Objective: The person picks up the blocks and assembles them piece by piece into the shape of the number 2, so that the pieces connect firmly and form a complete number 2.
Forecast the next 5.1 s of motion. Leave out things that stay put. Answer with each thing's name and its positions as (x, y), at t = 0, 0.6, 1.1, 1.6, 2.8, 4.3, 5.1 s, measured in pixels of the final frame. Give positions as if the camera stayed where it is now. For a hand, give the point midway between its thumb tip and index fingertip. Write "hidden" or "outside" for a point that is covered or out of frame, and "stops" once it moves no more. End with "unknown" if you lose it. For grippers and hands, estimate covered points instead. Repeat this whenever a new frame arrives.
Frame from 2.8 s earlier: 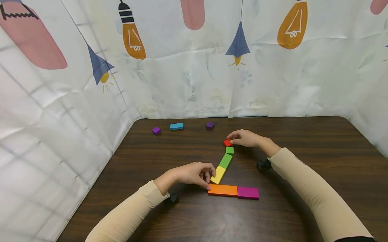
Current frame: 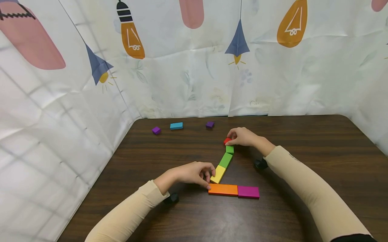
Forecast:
left hand: (206, 185) (206, 185) (206, 185) (206, 185) (206, 185) (190, 131) (197, 124)
right hand: (222, 142) (222, 141) (225, 142) (225, 142) (224, 142) (231, 166) (224, 180)

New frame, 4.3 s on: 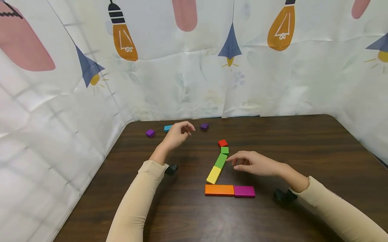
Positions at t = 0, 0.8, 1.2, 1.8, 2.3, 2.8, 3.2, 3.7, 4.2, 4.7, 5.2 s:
small dark purple block: (204, 126) (204, 126) (204, 126) (204, 126) (205, 125) (205, 126) (205, 125) (204, 126) (206, 129) (211, 132) (214, 134)
left hand: (185, 133) (192, 126) (193, 126) (196, 125) (197, 126) (197, 126) (197, 126) (197, 127) (199, 130) (203, 132) (207, 134)
right hand: (226, 167) (220, 182) stops

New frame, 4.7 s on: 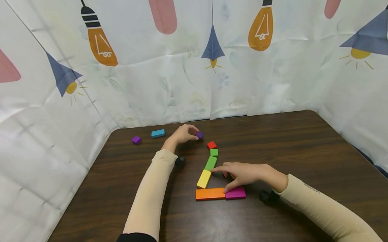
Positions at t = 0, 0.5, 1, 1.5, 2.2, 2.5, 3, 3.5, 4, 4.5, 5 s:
small dark purple block: (199, 135) (202, 137) (204, 137) (204, 138) stops
left hand: (192, 136) (195, 137) (197, 138) (197, 139) (198, 140) stops

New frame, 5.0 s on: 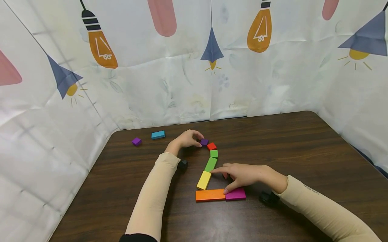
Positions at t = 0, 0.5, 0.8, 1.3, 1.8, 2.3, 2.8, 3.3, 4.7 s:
left hand: (196, 143) (197, 143) (195, 142) (184, 138) (164, 135) (153, 133) stops

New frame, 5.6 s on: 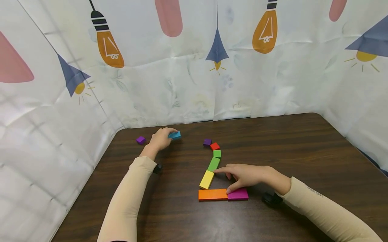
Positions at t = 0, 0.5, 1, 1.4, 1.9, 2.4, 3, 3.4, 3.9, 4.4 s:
light blue rectangular block: (175, 135) (181, 137) (186, 138) (190, 140) (193, 140) (195, 141) (196, 143) (196, 143) (197, 143) hidden
left hand: (168, 135) (175, 137) (180, 139) (184, 140) (188, 141) (190, 142) stops

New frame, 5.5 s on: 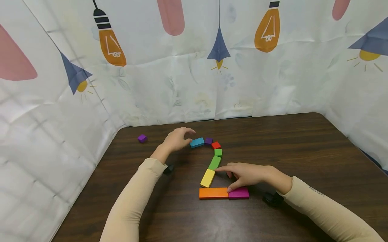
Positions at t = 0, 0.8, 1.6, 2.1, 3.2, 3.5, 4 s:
left hand: (187, 137) (161, 130) (133, 132) (128, 135) (133, 138) stops

